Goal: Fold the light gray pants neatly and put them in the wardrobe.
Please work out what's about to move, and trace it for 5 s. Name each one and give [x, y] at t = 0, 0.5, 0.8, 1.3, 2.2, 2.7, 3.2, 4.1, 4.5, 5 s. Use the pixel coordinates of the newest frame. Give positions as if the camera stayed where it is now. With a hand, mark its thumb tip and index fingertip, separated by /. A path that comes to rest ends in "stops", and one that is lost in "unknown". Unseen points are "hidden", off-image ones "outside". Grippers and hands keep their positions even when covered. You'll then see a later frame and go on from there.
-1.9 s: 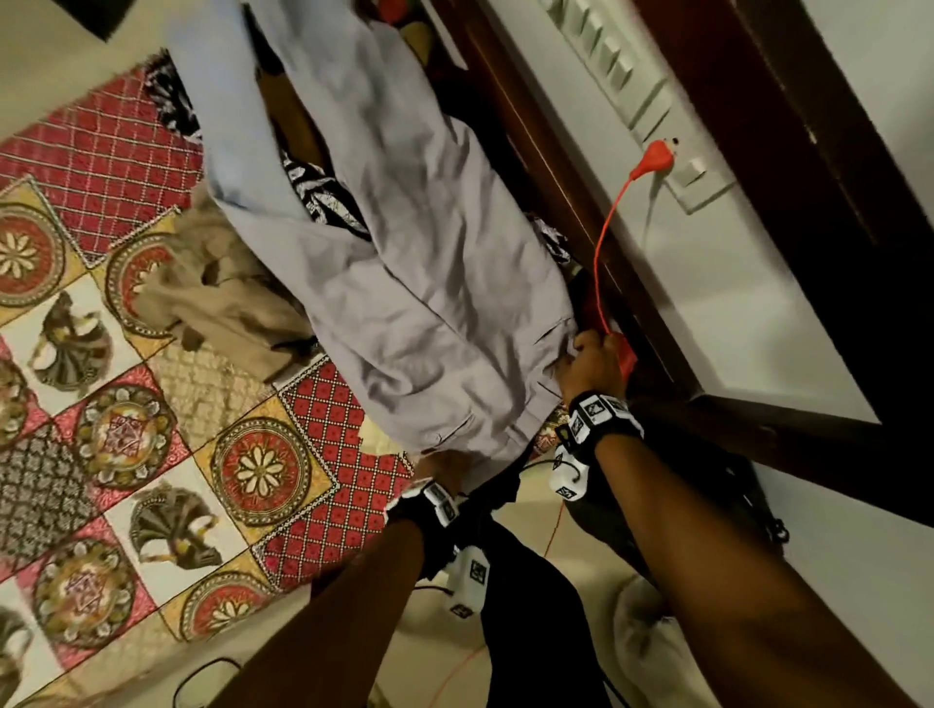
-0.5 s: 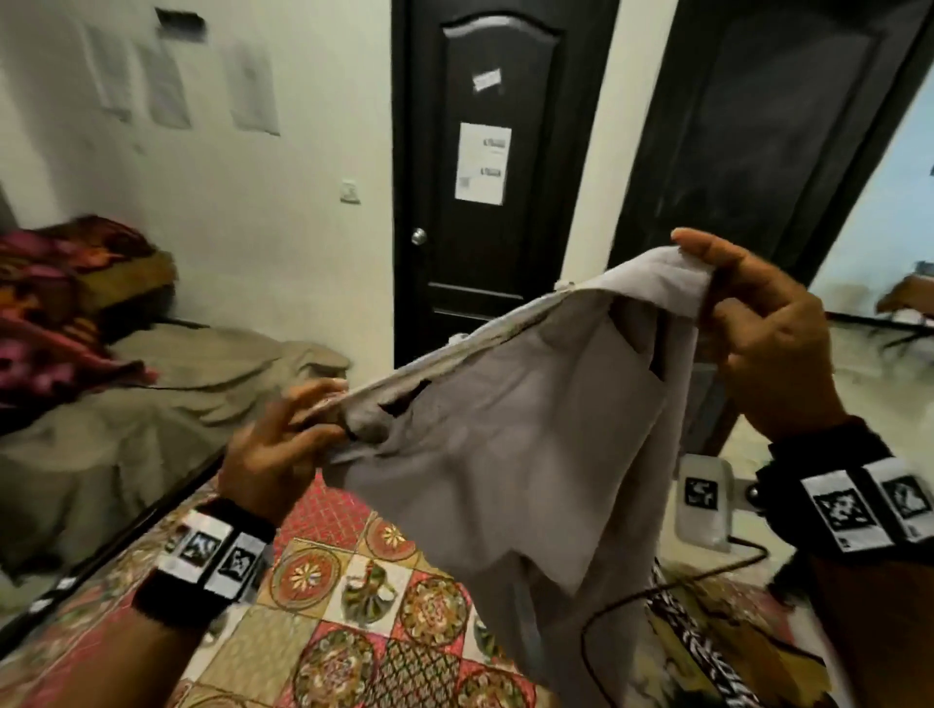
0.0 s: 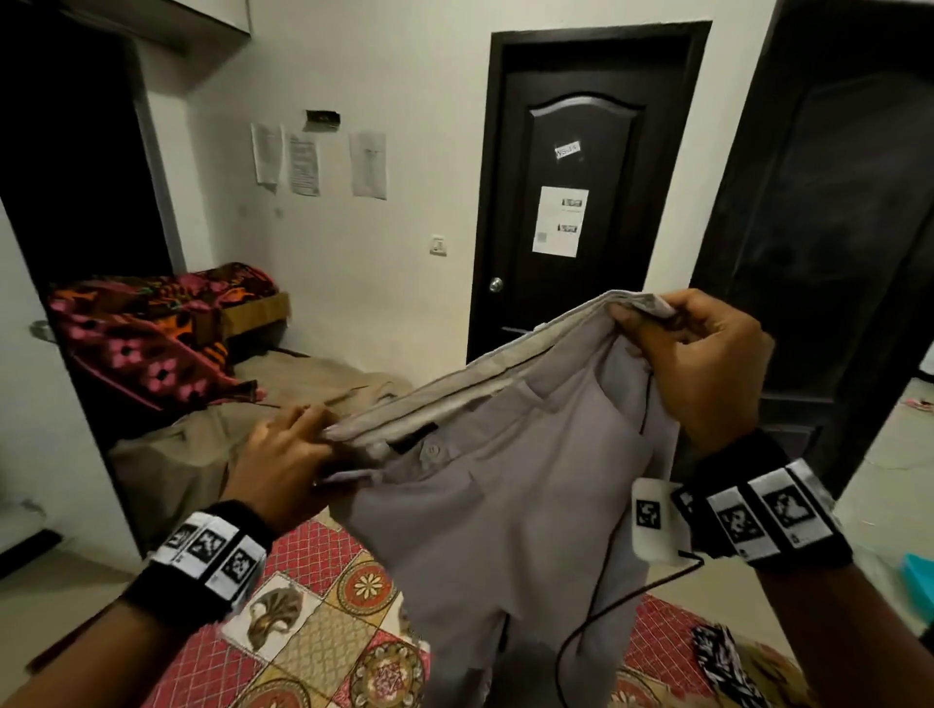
light gray pants: [518, 540] [511, 675] [417, 606] [270, 509] [224, 482] [213, 552] [374, 555] [436, 617] [437, 636] [441, 624]
left hand: [358, 487]/[346, 456] [341, 546]/[364, 532] [264, 437]/[271, 439] [131, 361]/[142, 361] [11, 285]/outside outside [314, 417]/[326, 410] [422, 661]/[410, 670] [428, 698]/outside outside
right hand: [629, 301]/[640, 303] [644, 376]/[601, 353] [559, 416]/[547, 443] [469, 423]/[488, 425] [449, 362]/[463, 331] [477, 302]/[513, 252] [512, 486]/[510, 476] outside outside outside

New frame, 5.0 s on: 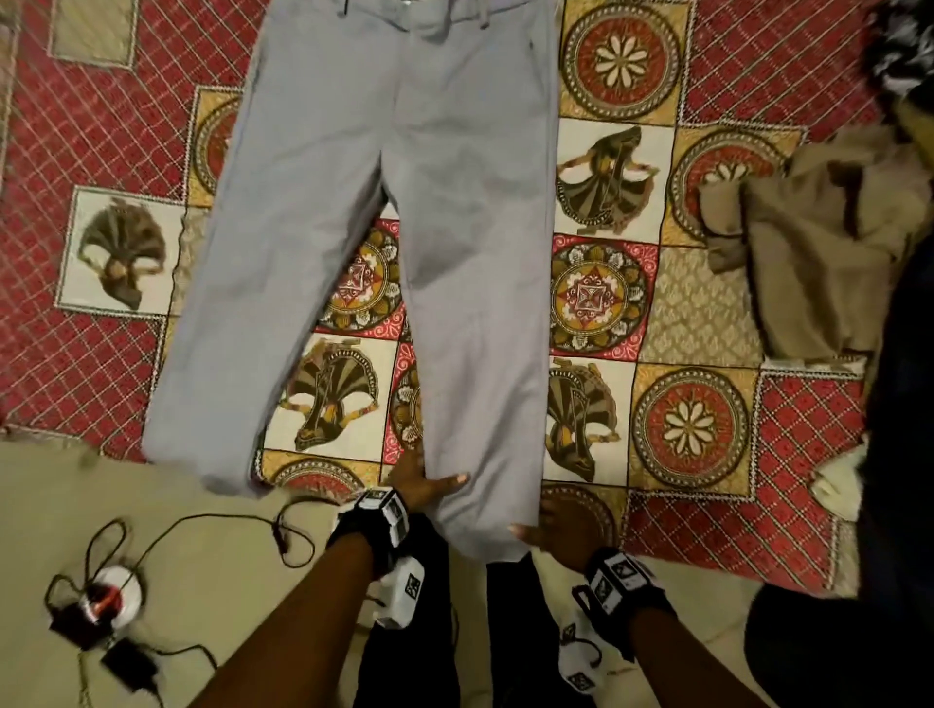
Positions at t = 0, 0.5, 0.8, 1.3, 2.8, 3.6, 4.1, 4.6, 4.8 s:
light gray pants: [397, 168] [399, 185] [387, 186] stops
left hand: [467, 485]/[454, 454] [441, 542]/[432, 525] [450, 418]/[445, 405] [418, 311]/[407, 266] [353, 61]/[341, 16] [318, 215]/[289, 169] [280, 327]/[230, 293] [223, 424]/[184, 407] [235, 426]/[185, 410]
right hand: [506, 523]/[515, 512] [545, 581]/[556, 569] [493, 446]/[494, 422] [511, 340]/[542, 305] [429, 77]/[451, 31] [456, 236]/[497, 195] [429, 353]/[478, 312] [241, 375]/[231, 351] [237, 416]/[210, 402]

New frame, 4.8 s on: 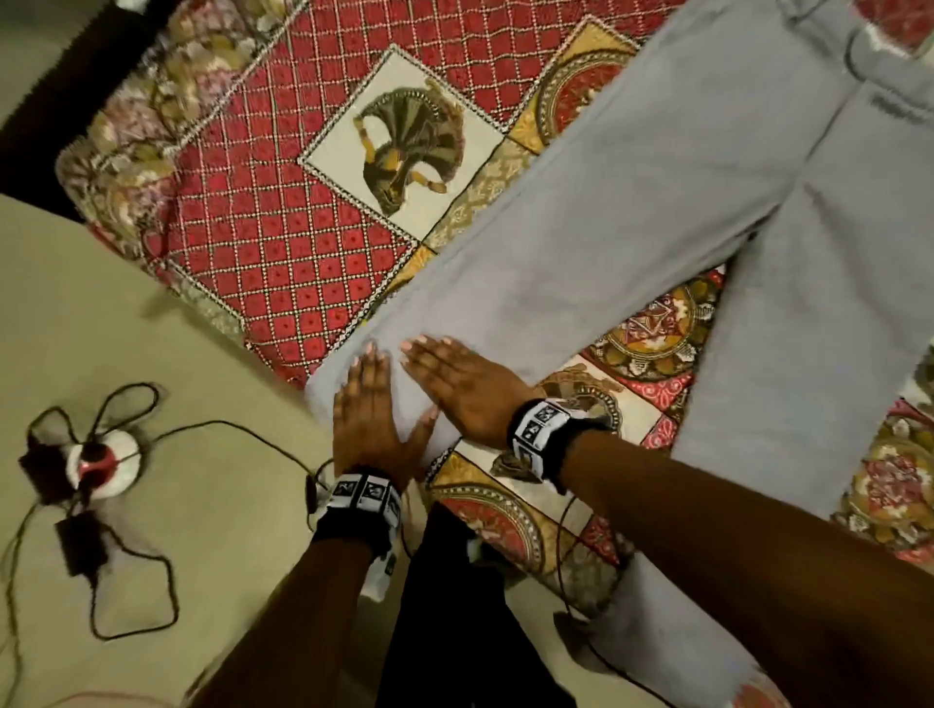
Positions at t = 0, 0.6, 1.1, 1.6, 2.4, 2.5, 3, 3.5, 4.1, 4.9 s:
left hand: [431, 406]/[382, 356] [481, 386]/[434, 305] [558, 323]/[483, 229] [621, 216]/[593, 156] [634, 324]/[642, 273] [628, 331]/[640, 273] [794, 426]/[753, 352] [797, 454]/[761, 345] [796, 483]/[735, 419] [767, 625]/[685, 535]
right hand: [440, 397]/[413, 362] [576, 268]/[595, 207] [628, 210]/[641, 147] [640, 165]/[632, 121] [795, 166]/[821, 134] [858, 143]/[890, 133] [783, 288]/[775, 245] [887, 196]/[925, 144] [787, 372]/[780, 306] [777, 404]/[787, 335]

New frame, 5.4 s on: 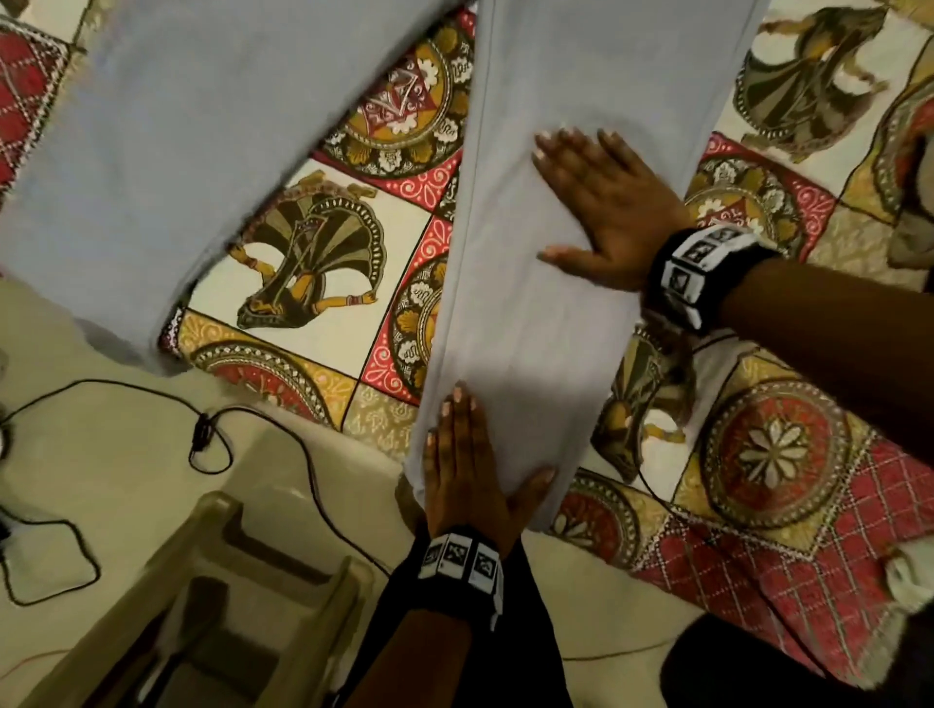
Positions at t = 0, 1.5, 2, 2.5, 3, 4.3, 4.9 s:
light gray pants: [533, 102] [523, 325] [513, 360] [517, 325] [520, 305] [572, 105] [572, 105]
left hand: [551, 471]/[468, 402] [420, 493]/[415, 490] [416, 584]/[410, 574] [411, 588]/[415, 560] [416, 526]/[415, 520] [468, 391]/[472, 326] [154, 251]/[163, 208]
right hand: [544, 248]/[543, 154] [526, 545]/[531, 541] [506, 566]/[504, 560] [476, 616]/[483, 603] [487, 554]/[492, 548] [495, 389]/[519, 330] [197, 278]/[228, 221]

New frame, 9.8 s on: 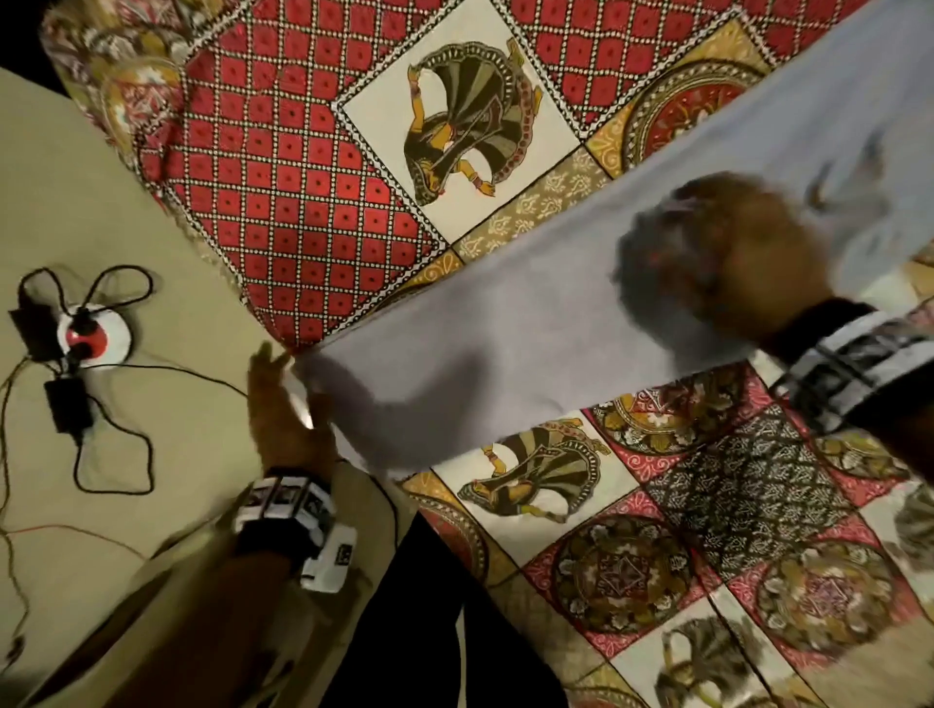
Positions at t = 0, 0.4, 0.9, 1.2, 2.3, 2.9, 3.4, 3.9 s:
left hand: [303, 381]/[269, 355] [432, 382]/[369, 342] [317, 391]/[351, 376] [332, 414]/[290, 405] [664, 236]/[718, 171] [782, 146]/[839, 104] [762, 136]/[847, 23] [740, 189]/[830, 93]
right hand: [670, 232]/[672, 207] [534, 349]/[541, 280] [591, 323]/[625, 250] [438, 434]/[451, 367] [734, 230]/[764, 182] [804, 166]/[854, 109] [874, 221]/outside [751, 277]/[844, 250]

